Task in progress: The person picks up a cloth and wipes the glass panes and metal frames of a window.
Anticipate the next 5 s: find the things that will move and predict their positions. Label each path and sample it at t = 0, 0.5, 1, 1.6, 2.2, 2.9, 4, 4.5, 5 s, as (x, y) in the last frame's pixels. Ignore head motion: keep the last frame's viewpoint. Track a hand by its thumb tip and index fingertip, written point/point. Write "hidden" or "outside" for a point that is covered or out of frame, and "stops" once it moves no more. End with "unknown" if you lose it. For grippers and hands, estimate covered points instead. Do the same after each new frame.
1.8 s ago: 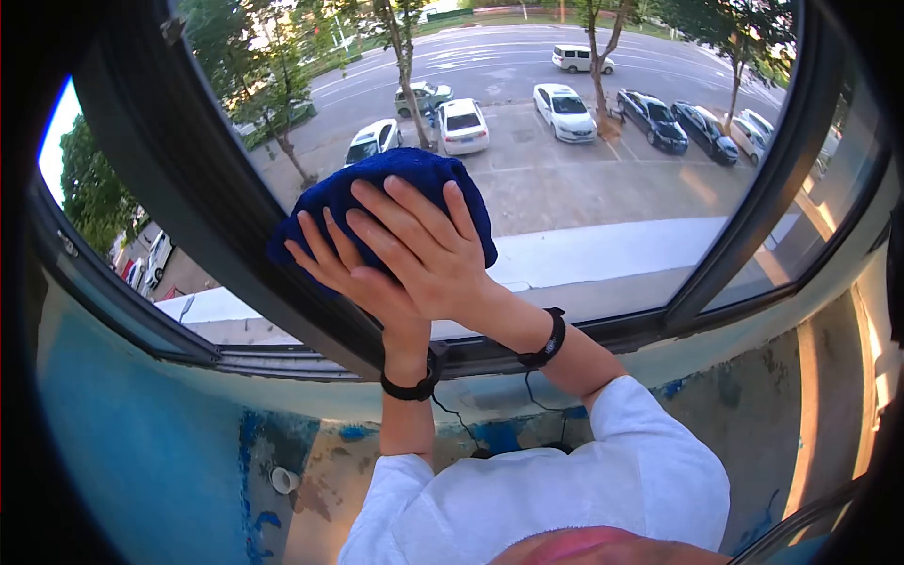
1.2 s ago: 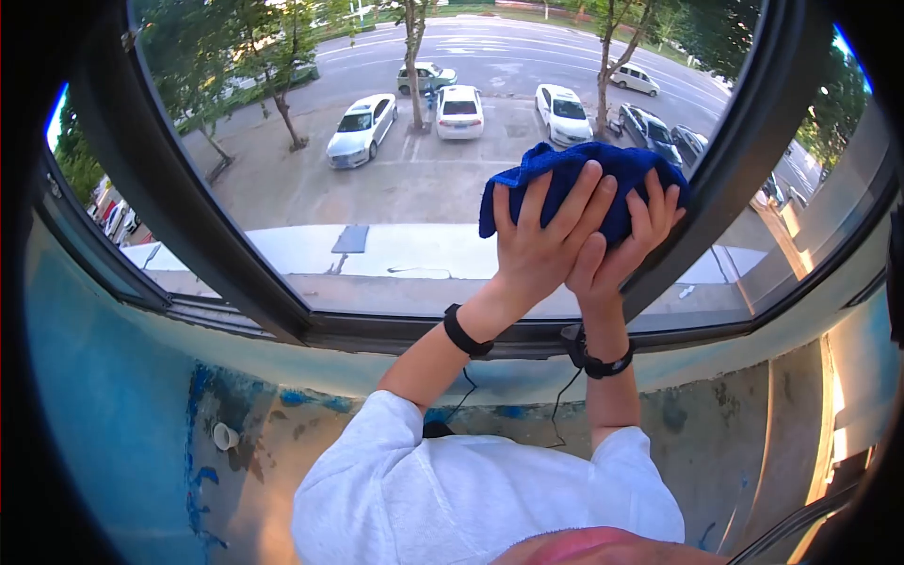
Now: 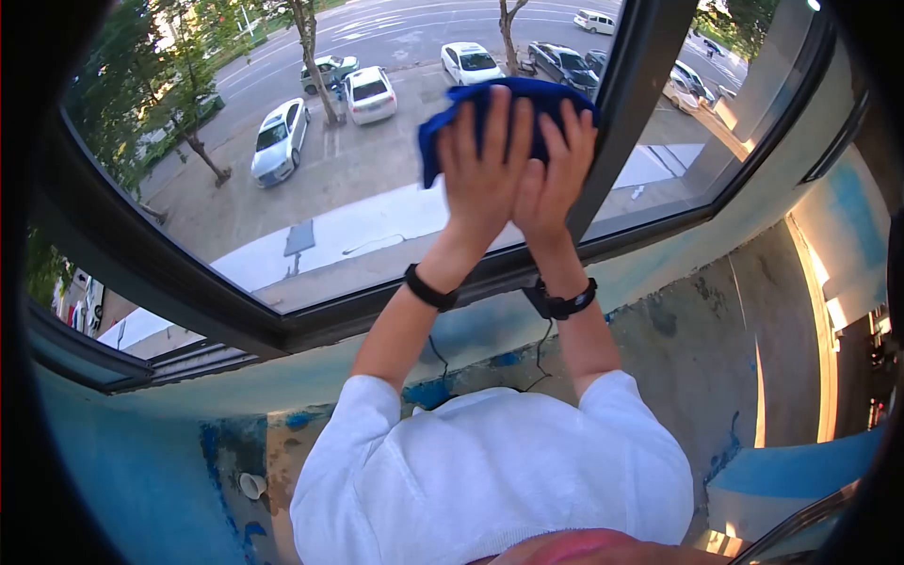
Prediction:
blue cloth: (508, 127) (313, 204) (280, 242) (477, 221) (273, 311) (289, 297) (333, 288) (460, 290) (631, 359)
dark-framed sliding window sash: (360, 120) (360, 120) (360, 120) (360, 120) (369, 171) (363, 165) (410, 120) (558, 126) (676, 139)
left hand: (519, 155)/(508, 108) (325, 224)/(298, 187) (303, 222)/(267, 220) (478, 242)/(495, 214) (286, 321)/(243, 315) (286, 299)/(247, 300) (334, 295)/(270, 292) (456, 297)/(411, 240) (565, 274)/(536, 214)
right hand: (523, 161)/(535, 120) (316, 237)/(321, 193) (280, 275)/(266, 256) (479, 242)/(499, 215) (278, 344)/(264, 318) (299, 325)/(284, 307) (352, 319)/(327, 303) (484, 313)/(489, 303) (632, 375)/(656, 371)

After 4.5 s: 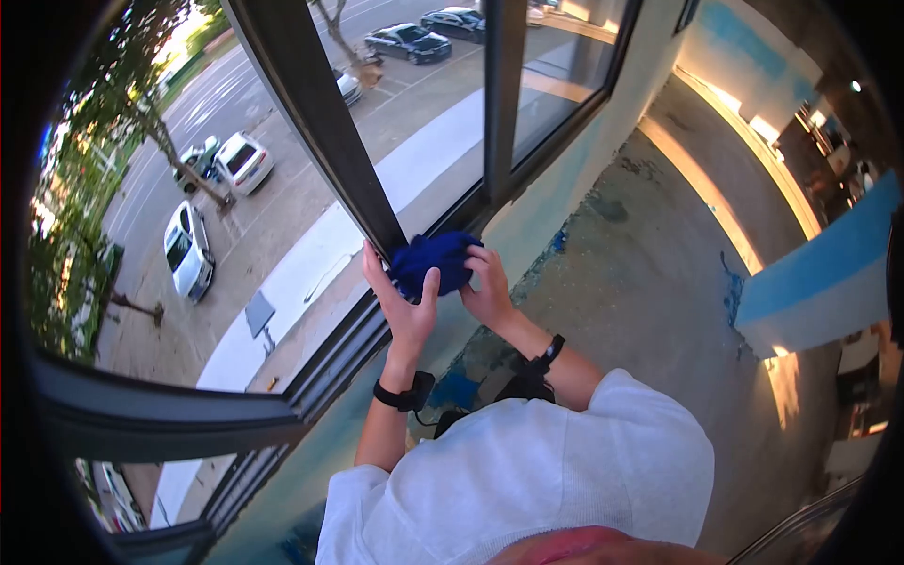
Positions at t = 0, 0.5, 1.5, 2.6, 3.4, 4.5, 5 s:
blue cloth: (434, 264) (611, 246) (545, 57) (553, 45) (610, 12) (546, 1) outside
dark-framed sliding window sash: (445, 78) (555, 41) (525, 5) stops
left hand: (434, 271)/(367, 243) (517, 199)/(462, 163) (518, 136)/(499, 109) (564, 62)/(563, 46) (621, 20)/(600, 2) (535, 15)/outside outside
right hand: (464, 276)/(466, 262) (620, 258)/(638, 243) (537, 80)/(562, 48) (564, 66)/(549, 33) (629, 24)/(609, 3) (568, 26)/outside outside

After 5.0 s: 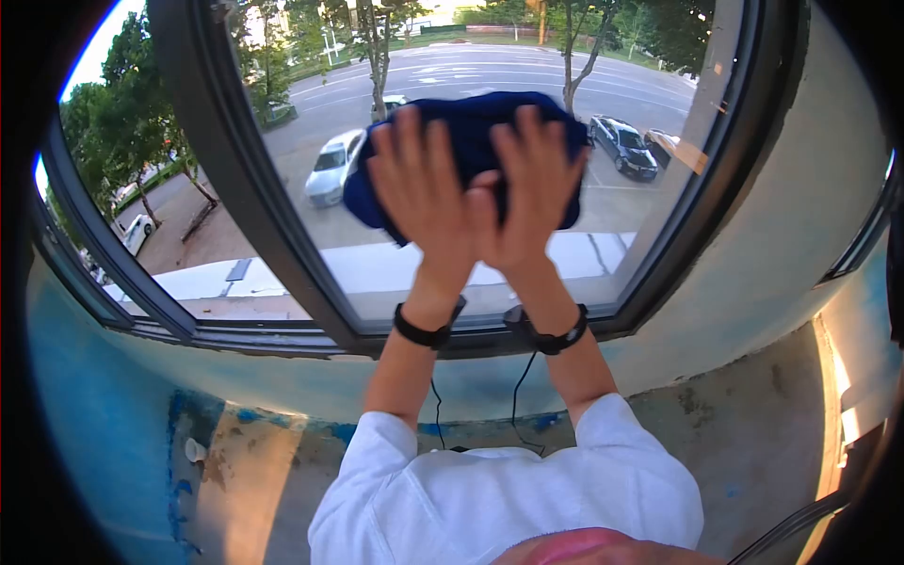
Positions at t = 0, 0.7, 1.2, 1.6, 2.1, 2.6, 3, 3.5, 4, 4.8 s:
blue cloth: (469, 158) (545, 191) (270, 219) (409, 179) (674, 224) (367, 216) (312, 245) (666, 230) (446, 246) (544, 263)
left hand: (484, 169)/(435, 118) (587, 208)/(576, 164) (253, 245)/(228, 215) (436, 188)/(393, 139) (696, 249)/(701, 212) (386, 230)/(362, 189) (306, 264)/(266, 236) (683, 259)/(699, 234) (461, 270)/(443, 234) (557, 282)/(551, 248)
right hand: (477, 187)/(501, 126) (591, 213)/(619, 173) (230, 256)/(231, 221) (431, 208)/(442, 162) (694, 257)/(714, 231) (369, 258)/(390, 205) (295, 289)/(298, 250) (675, 252)/(704, 229) (456, 280)/(475, 245) (537, 294)/(577, 256)

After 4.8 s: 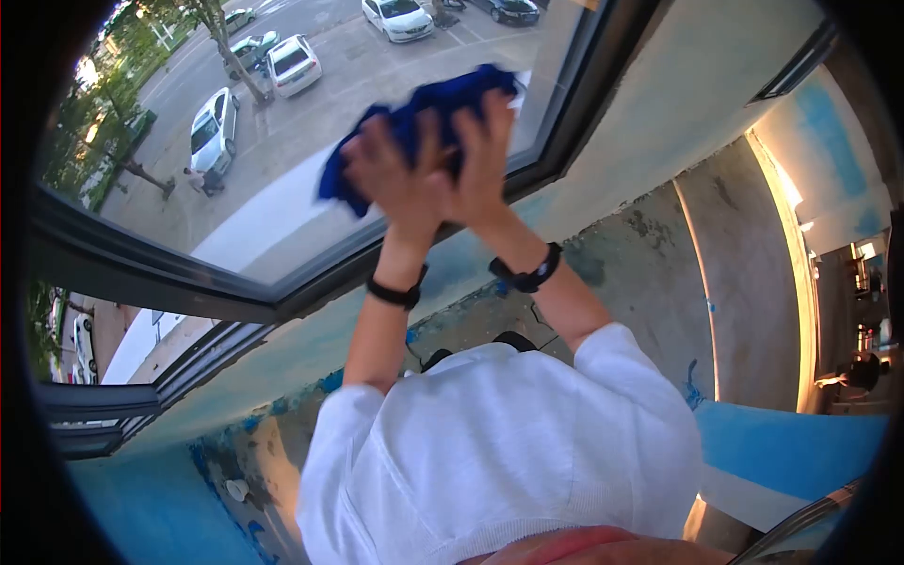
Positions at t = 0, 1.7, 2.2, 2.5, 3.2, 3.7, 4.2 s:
blue cloth: (420, 137) (518, 154) (257, 61) (145, 278) (420, 68) (549, 159) (702, 226)
left hand: (447, 152)/(422, 115) (514, 194)/(506, 172) (345, 52)/outside (157, 286)/(117, 288) (471, 89)/(454, 32) (559, 172)/(562, 146) (694, 229)/(701, 209)
right hand: (424, 178)/(459, 113) (516, 184)/(560, 150) (272, 112)/outside (158, 337)/(130, 289) (441, 118)/(500, 56) (655, 277)/(660, 263) (697, 266)/(698, 257)

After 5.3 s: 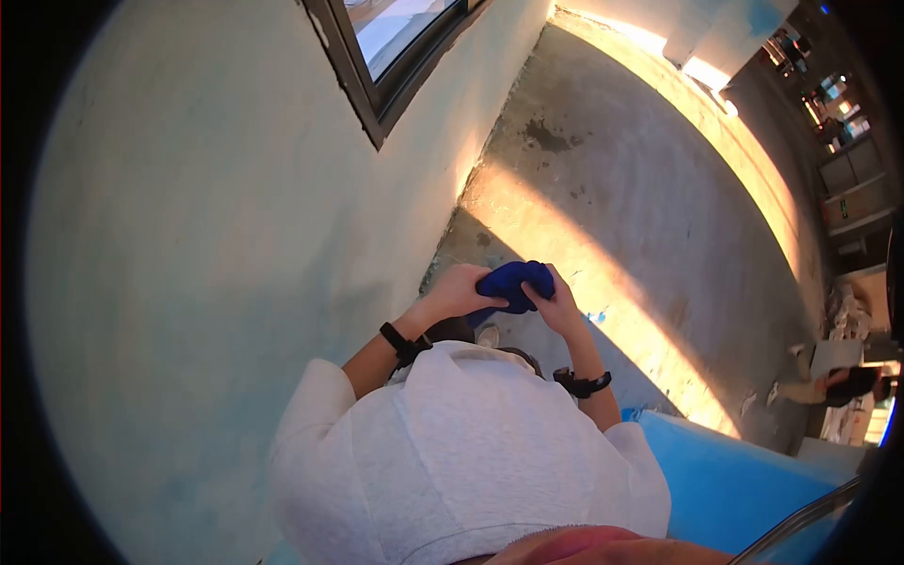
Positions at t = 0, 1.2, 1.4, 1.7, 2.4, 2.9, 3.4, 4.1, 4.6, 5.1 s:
blue cloth: (516, 285) (462, 27) outside outside outside outside outside outside (361, 13) outside
left hand: (504, 307)/(501, 286) (467, 34)/(440, 26) outside outside outside outside outside outside (362, 25)/(344, 13) outside
right hand: (522, 286)/(528, 268) (472, 19)/(461, 14) outside outside outside outside outside outside (380, 19)/(366, 2) outside

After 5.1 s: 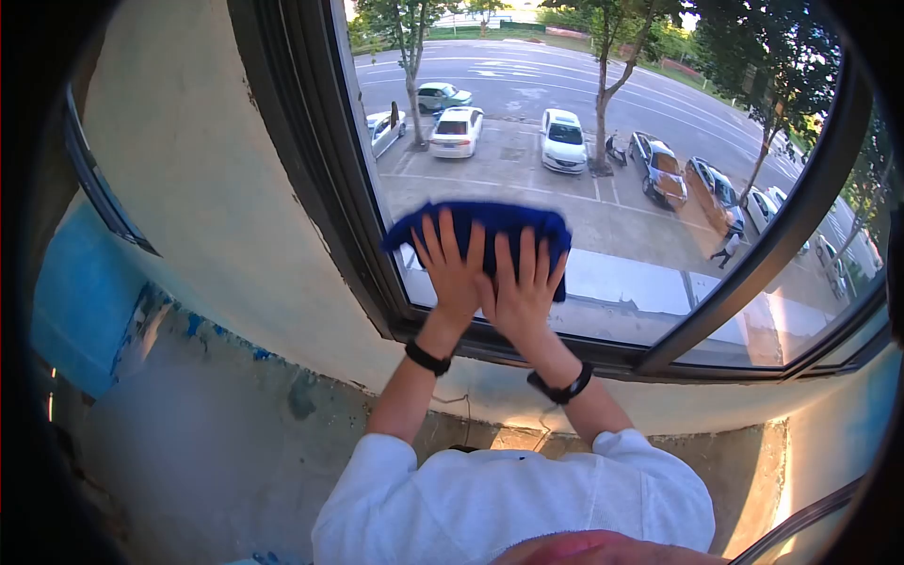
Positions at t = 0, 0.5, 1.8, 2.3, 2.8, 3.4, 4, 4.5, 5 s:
blue cloth: (483, 243) (505, 121) (628, 256) (584, 293) (469, 121) (624, 137) (582, 136) (435, 160) (728, 209)
left hand: (493, 252)/(479, 219) (529, 137)/(512, 78) (640, 281)/(639, 244) (594, 307)/(594, 281) (477, 143)/(457, 91) (650, 174)/(628, 112) (587, 156)/(579, 95) (429, 164)/(396, 132) (730, 233)/(733, 187)
right hand: (480, 274)/(500, 236) (510, 146)/(551, 101) (631, 291)/(656, 257) (583, 316)/(608, 292) (472, 152)/(491, 108) (657, 175)/(676, 136) (586, 166)/(619, 122) (396, 212)/(424, 153) (715, 249)/(754, 219)

